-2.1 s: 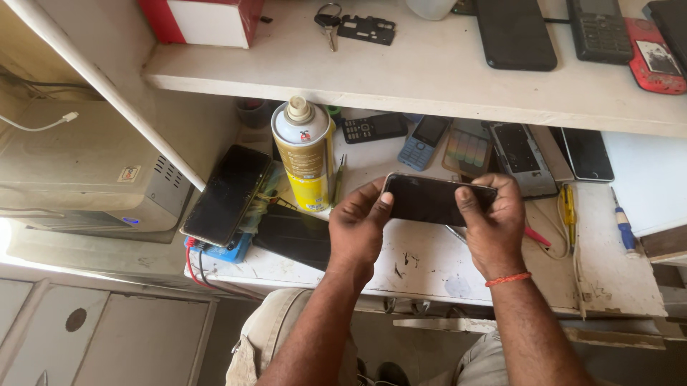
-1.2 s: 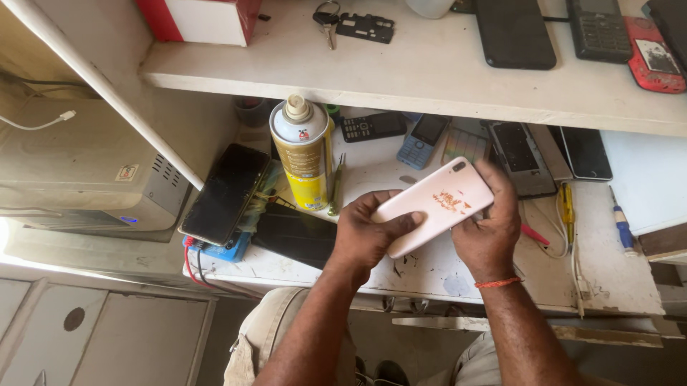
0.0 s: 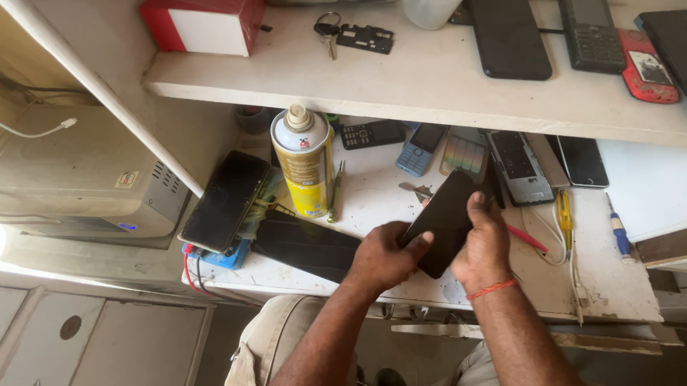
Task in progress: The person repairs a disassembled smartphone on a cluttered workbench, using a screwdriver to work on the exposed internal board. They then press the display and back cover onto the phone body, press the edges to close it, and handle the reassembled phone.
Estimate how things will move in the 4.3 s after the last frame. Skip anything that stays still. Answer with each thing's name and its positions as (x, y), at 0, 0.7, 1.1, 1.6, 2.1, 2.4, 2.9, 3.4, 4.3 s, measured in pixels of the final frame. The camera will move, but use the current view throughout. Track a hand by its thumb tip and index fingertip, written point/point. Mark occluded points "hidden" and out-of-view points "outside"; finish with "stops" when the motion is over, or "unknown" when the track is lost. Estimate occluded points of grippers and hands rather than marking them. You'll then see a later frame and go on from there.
smartphone with black screen and pink back: (442, 223) (445, 191) (421, 207) (414, 197) (393, 217) (396, 219) (397, 216) (396, 214) (440, 228)
left hand: (430, 237)/(416, 237) (411, 222)/(409, 201) (404, 216)/(395, 201) (363, 194)/(359, 188) (358, 194)/(360, 199) (362, 195)/(364, 199) (372, 198)/(374, 185) (377, 200)/(383, 188) (421, 217)/(424, 204)
right hand: (479, 190)/(459, 183) (450, 202)/(480, 164) (445, 203)/(467, 182) (455, 195)/(463, 188) (425, 207)/(425, 201) (412, 217)/(418, 204) (413, 212)/(419, 207) (412, 212)/(416, 202) (465, 209)/(478, 196)

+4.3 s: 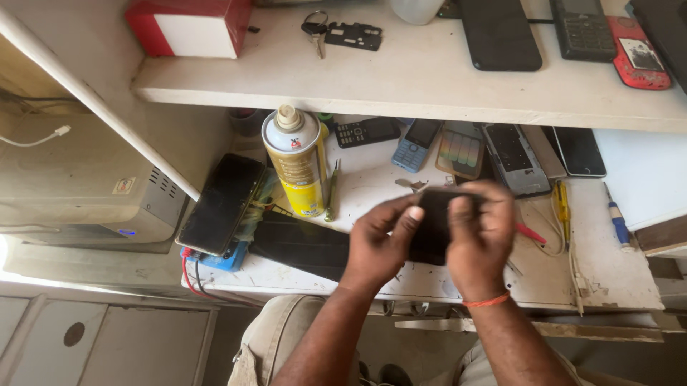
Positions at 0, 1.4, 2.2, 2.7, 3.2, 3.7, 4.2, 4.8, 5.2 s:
smartphone with black screen and pink back: (438, 223) (408, 209) (435, 219) (448, 215) (443, 220) (455, 243) (400, 186) (382, 188) (387, 189)
left hand: (419, 212)/(421, 200) (382, 201)/(387, 191) (423, 225)/(422, 211) (421, 227)/(416, 215) (418, 227)/(415, 217) (447, 275)/(443, 232) (411, 217)/(395, 187) (393, 211)/(383, 192) (394, 214)/(384, 188)
right hand: (462, 203)/(475, 189) (427, 205)/(431, 195) (450, 215)/(461, 191) (499, 196)/(492, 189) (478, 201)/(479, 192) (495, 197)/(490, 203) (481, 196)/(483, 186) (457, 212)/(453, 191) (455, 212)/(453, 199)

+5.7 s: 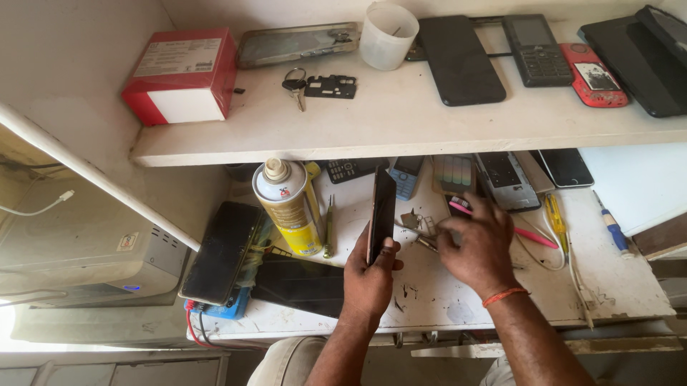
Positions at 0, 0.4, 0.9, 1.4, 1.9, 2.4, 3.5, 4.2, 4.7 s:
smartphone with black screen and pink back: (381, 218) (384, 217) (390, 218) (394, 219) (412, 235) (392, 223) (385, 258) (391, 262) (394, 263)
small SIM card tray: (427, 224) (427, 224) (427, 224) (451, 209) (475, 193) hidden (433, 226) (430, 237) (435, 246)
left hand: (391, 243)/(380, 221) (394, 242)/(383, 217) (398, 248)/(387, 215) (399, 248)/(389, 216) (401, 257)/(401, 240) (375, 232)/(362, 232) (372, 227)/(385, 232) (385, 232)/(397, 233) (397, 239)/(398, 235)
right hand: (444, 236)/(441, 232) (444, 234)/(450, 233) (436, 234)/(442, 231) (441, 234)/(445, 231) (475, 206)/(482, 202) (450, 232)/(446, 226) (451, 229)/(447, 211) (445, 239)/(450, 238) (441, 242)/(440, 247)

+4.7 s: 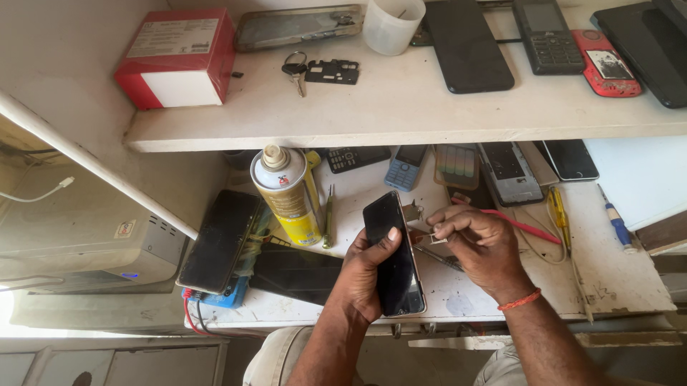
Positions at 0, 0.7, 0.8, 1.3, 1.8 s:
small SIM card tray: (438, 238) (430, 232) (429, 231) (429, 230) (424, 225)
right hand: (442, 235)/(441, 239) (444, 237)/(431, 226) (435, 239)/(427, 222) (438, 234)/(426, 220) (434, 231)/(429, 211)

